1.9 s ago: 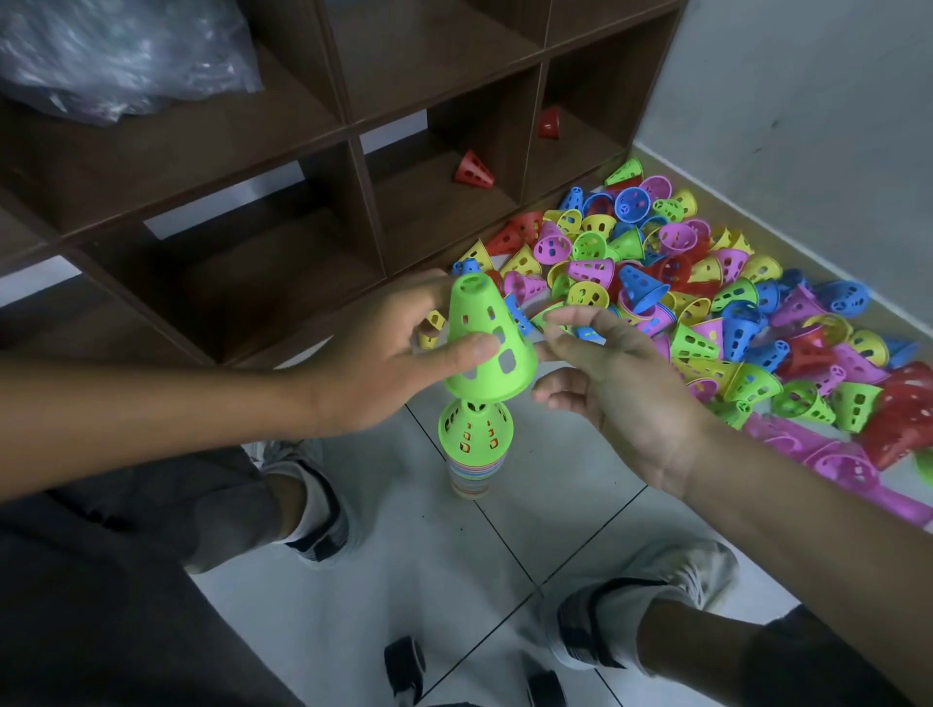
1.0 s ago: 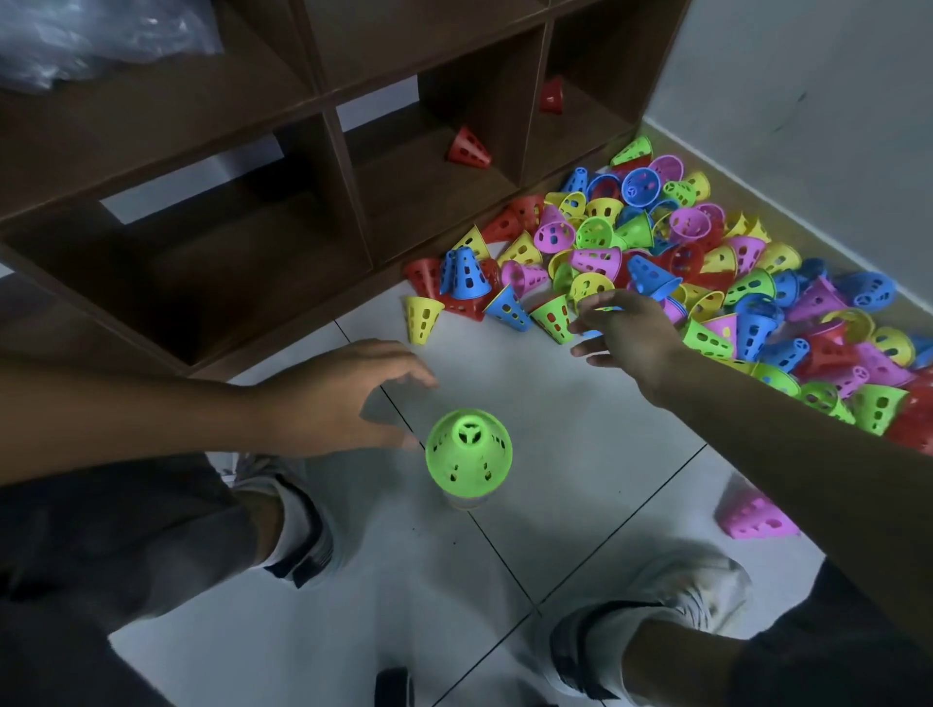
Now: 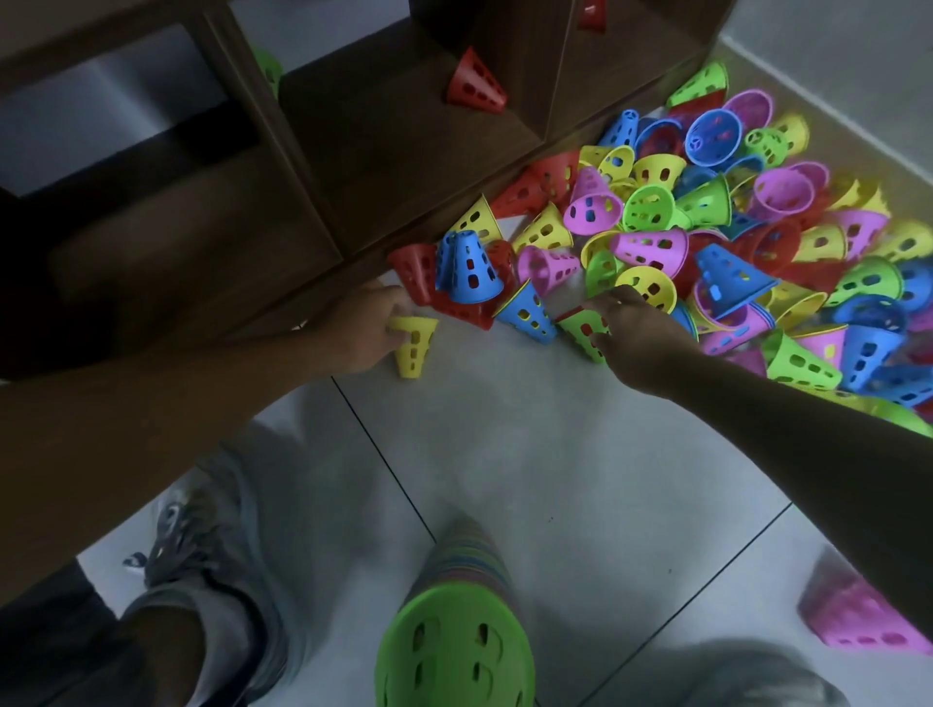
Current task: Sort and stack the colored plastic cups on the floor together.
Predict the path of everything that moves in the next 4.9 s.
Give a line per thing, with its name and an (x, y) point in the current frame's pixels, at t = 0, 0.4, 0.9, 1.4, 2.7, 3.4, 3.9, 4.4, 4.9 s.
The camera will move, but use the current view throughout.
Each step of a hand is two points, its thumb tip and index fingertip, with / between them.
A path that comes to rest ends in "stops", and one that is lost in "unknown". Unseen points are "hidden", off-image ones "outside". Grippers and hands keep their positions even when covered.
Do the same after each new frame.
tall stack of multicolored cups: (461, 590) (461, 590) (461, 590) (461, 590) (461, 590) (461, 590) (461, 590) (467, 599) (504, 549)
yellow perforated cup: (413, 344) (411, 409) (398, 428) hidden outside outside hidden hidden hidden
green cup with red cup nested inside: (586, 332) (594, 381) (613, 386) (626, 387) (618, 591) (438, 693) (458, 637) (465, 598) (533, 559)
left hand: (406, 337)/(401, 316) (400, 387)/(396, 384) (388, 371)/(394, 367) (328, 388)/(356, 361) (402, 593)/(408, 565) outside/(470, 670) outside/(512, 623) outside/(512, 602) outside/(580, 592)
right hand: (593, 333)/(586, 296) (606, 357)/(610, 345) (626, 352)/(631, 354) (710, 353)/(692, 368) (764, 686)/outside (674, 630)/(615, 641) (700, 590)/(650, 583) (571, 589)/(537, 585) (593, 554)/(525, 580)

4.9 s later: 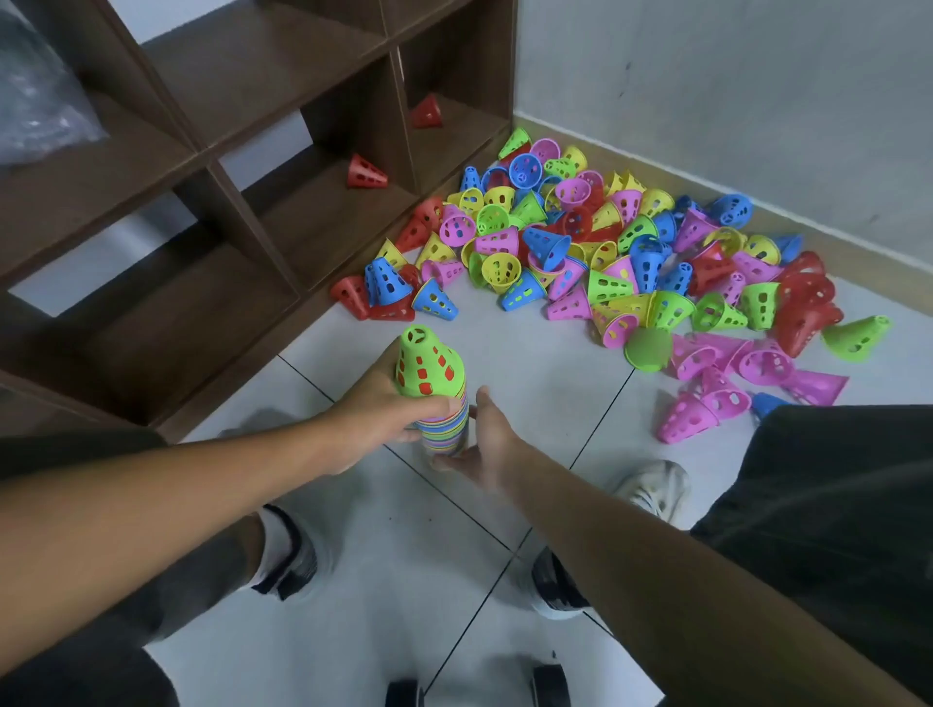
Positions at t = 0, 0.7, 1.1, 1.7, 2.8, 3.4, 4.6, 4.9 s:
tall stack of multicolored cups: (442, 420) (568, 400) (599, 407) (671, 366) stops
green cup with red cup nested inside: (429, 364) (585, 335) (635, 341) (700, 298) (699, 319) (699, 319) (699, 319) hidden
pink perforated cup: (685, 420) (685, 420) (685, 420) hidden (692, 418) (766, 340) (720, 275) (713, 302)
pink perforated cup: hidden hidden hidden hidden (588, 292) (584, 306) (724, 212) (773, 185)
left hand: (457, 405)/(445, 358) (607, 379)/(600, 324) (653, 385)/(647, 324) (715, 341)/(710, 300) (582, 310)/(592, 282) (572, 307)/(577, 301) (696, 206)/(684, 201) (742, 180)/(731, 170)
right hand: (482, 388)/(445, 408) (619, 367)/(572, 377) (673, 382)/(615, 387) (748, 350)/(687, 363) (711, 414)/(708, 413) (803, 344)/(793, 357) (762, 257)/(754, 266) (763, 263)/(745, 287)

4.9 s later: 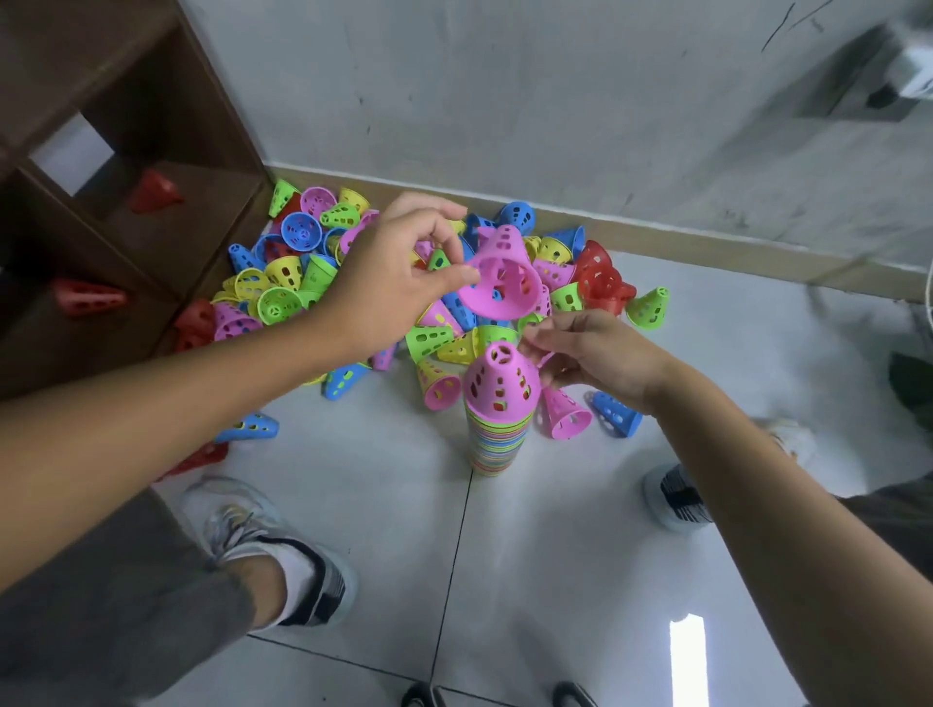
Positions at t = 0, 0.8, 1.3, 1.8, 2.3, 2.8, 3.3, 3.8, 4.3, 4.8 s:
pink perforated cup: (500, 274) (504, 368) (503, 384) (503, 384) (503, 384) (503, 384) (503, 384) (503, 384) hidden hidden
yellow cup with pink cup nested inside: (439, 385) (439, 385) (440, 383) (439, 384) (440, 391) (467, 283) (496, 278) (503, 351) (505, 387) hidden
pink perforated cup: (564, 414) (564, 414) (564, 414) (564, 414) (564, 416) (584, 387) (581, 292) (587, 216) (511, 315) (502, 368)
left hand: (471, 271)/(456, 264) (428, 365)/(421, 331) (442, 402)/(445, 371) (438, 403)/(448, 385) (428, 389)/(430, 384) (450, 319)/(457, 279) (465, 338)/(501, 287) (482, 408)/(523, 341) (483, 407)/(508, 342) (446, 381)/(458, 336)
right hand: (530, 332)/(526, 354) (501, 362)/(482, 332) (560, 334)/(545, 343) (563, 409)/(570, 394) (575, 406)/(570, 411) (604, 391)/(600, 386) (611, 312)/(609, 296) (596, 280)/(566, 233) (552, 354)/(512, 304) (533, 400)/(507, 343)

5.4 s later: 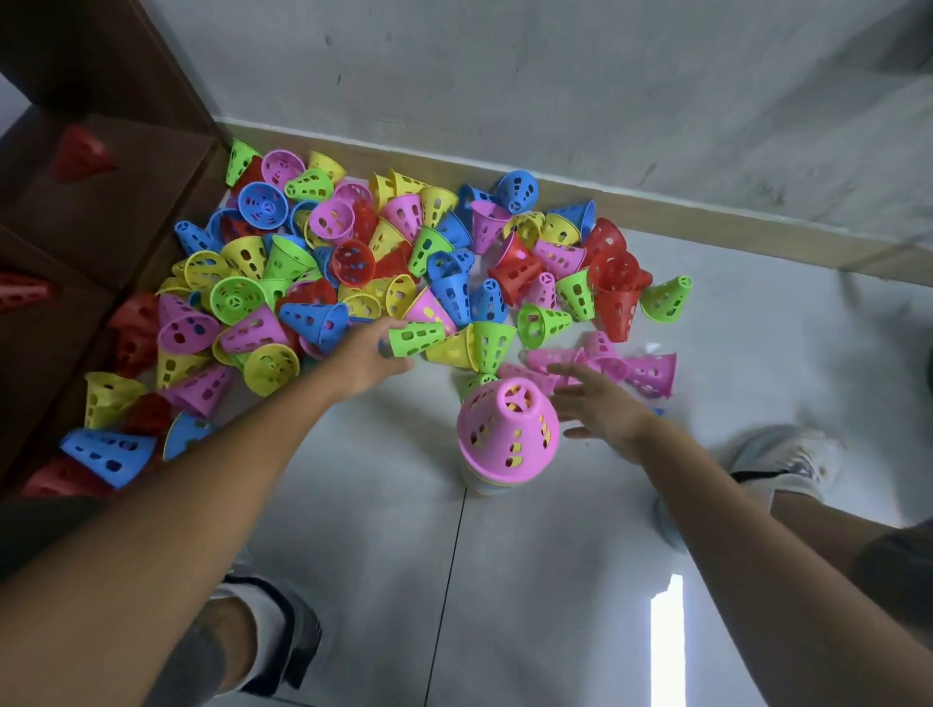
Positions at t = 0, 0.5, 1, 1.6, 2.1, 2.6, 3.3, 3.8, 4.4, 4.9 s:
green perforated cup: (414, 340) (414, 330) (434, 308) (479, 273) (526, 352) (510, 415) hidden hidden hidden hidden
pink perforated cup: hidden (520, 373) (531, 355) (585, 279) (628, 218) (547, 312) (511, 428) stops
green perforated cup: (475, 385) (475, 385) (475, 385) (475, 385) (475, 385) (475, 385) (475, 385) (475, 385) (485, 391) (476, 356)
pink perforated cup: (551, 360) (551, 360) (551, 360) (551, 360) (551, 360) (551, 360) (551, 360) (551, 360) (550, 374) (553, 288)
left hand: (415, 367)/(408, 330) (404, 338)/(405, 332) (418, 332)/(404, 308) (450, 347)/(484, 278) (498, 434)/(539, 352) (472, 453)/(524, 358) (434, 361)/(435, 350) (463, 338)/(467, 329) (482, 399)/(489, 373) (471, 352)/(461, 336)
right hand: (543, 403)/(542, 372) (526, 390)/(530, 375) (558, 350)/(545, 349) (614, 318)/(611, 285) (618, 310)/(603, 223) (596, 406)/(537, 307) (581, 449)/(540, 367) (572, 382)/(564, 360) (558, 369)/(557, 361) (581, 311)/(574, 290)

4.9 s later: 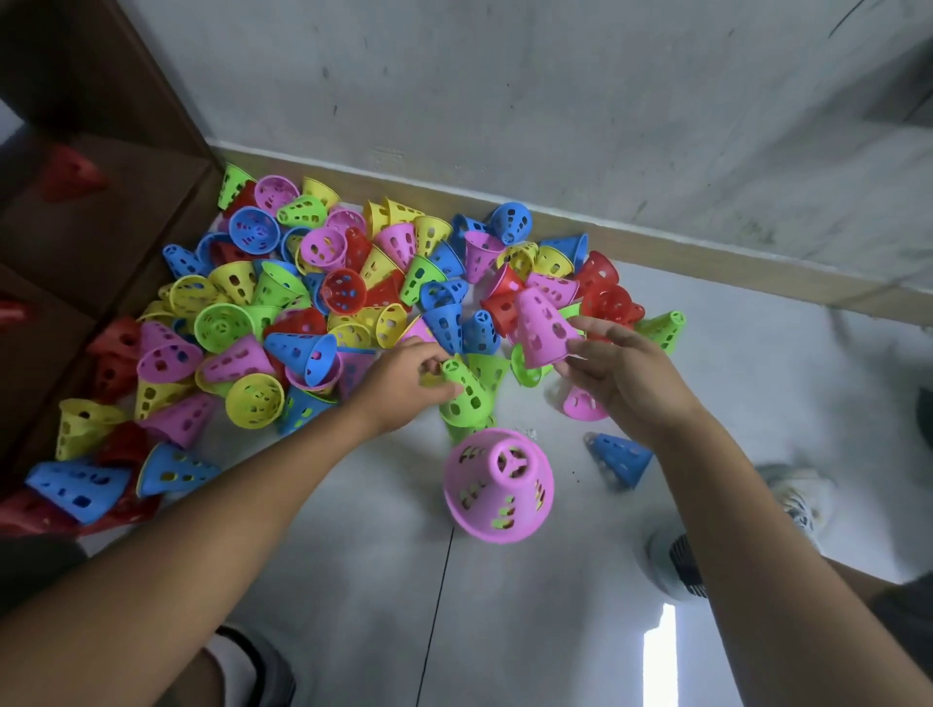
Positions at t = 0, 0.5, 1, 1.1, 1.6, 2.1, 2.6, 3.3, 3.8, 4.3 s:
green perforated cup: (464, 394) (437, 307) (444, 229) (464, 234) (516, 425) (504, 484) stops
pink perforated cup: (544, 327) (592, 283) (523, 430) (515, 453) (499, 534) hidden hidden hidden hidden hidden
blue perforated cup: (621, 458) (621, 458) (621, 458) (621, 458) (621, 458) (621, 458) (610, 451) (563, 400) (571, 325) (593, 309)
left hand: (459, 388)/(449, 371) (412, 289)/(402, 302) (397, 190)/(406, 201) (420, 194)/(427, 203) (522, 403)/(517, 368) (499, 505)/(528, 424) (431, 417)/(461, 372) (477, 433)/(480, 404) (481, 434)/(488, 415) (462, 403)/(462, 402)
right hand: (573, 351)/(566, 328) (605, 385)/(559, 295) (558, 519)/(511, 416) (543, 530)/(507, 429) (621, 443)/(602, 396) (638, 452)/(638, 434) (625, 454)/(626, 449) (595, 404)/(590, 403) (602, 382)/(585, 309) (620, 389)/(581, 293)

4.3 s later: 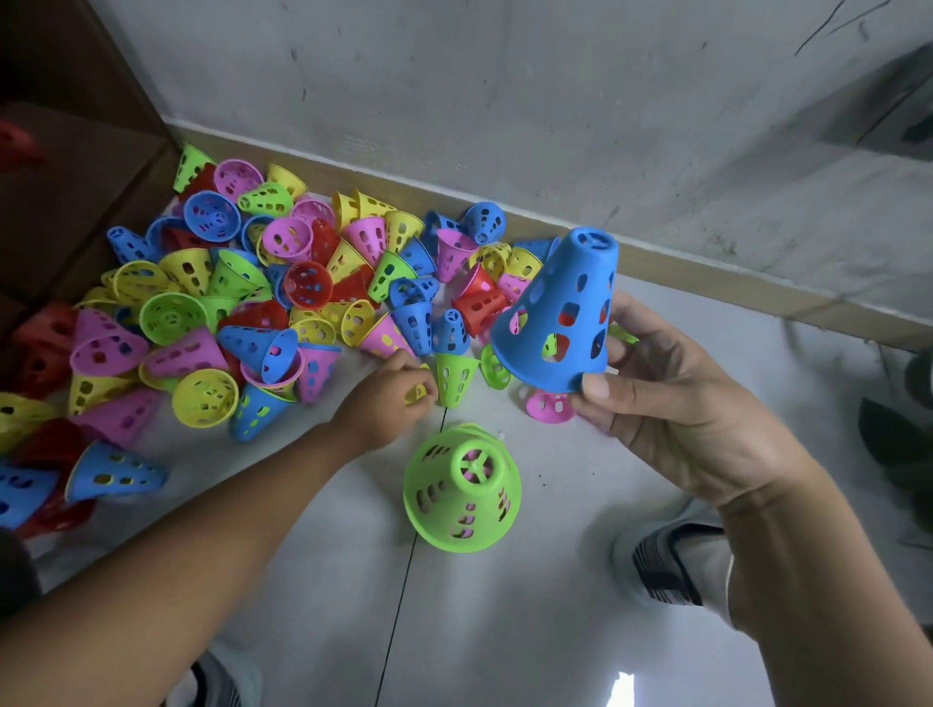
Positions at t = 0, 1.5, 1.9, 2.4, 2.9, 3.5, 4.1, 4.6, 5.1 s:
tall stack of multicolored cups: (461, 499) (461, 499) (461, 499) (461, 499) (461, 499) (461, 499) (461, 499) (448, 494) (458, 477)
blue perforated cup: (561, 312) (461, 484) (461, 484) (461, 484) (461, 484) hidden hidden hidden hidden
yellow perforated cup: (417, 389) (394, 380) (391, 312) (507, 185) (514, 379) (473, 486) (472, 535) hidden hidden
green perforated cup: hidden (586, 560) (586, 560) (584, 561) (578, 515) (672, 347) (519, 617) (481, 609) outside
left hand: (429, 406)/(429, 404) (395, 384)/(375, 386) (370, 322)/(365, 322) (469, 297)/(445, 194) (494, 471)/(511, 331) (460, 541)/(495, 414) (567, 566)/(550, 298) (504, 482)/(485, 443) (508, 565)/(474, 486)
right hand: (586, 394)/(550, 296) (529, 508)/(502, 407) (580, 470)/(585, 447) (581, 513)/(582, 503) (591, 480)/(584, 484) (676, 350)/(664, 307) (507, 513)/(474, 376) (524, 502)/(493, 411) (487, 481)/(445, 490)

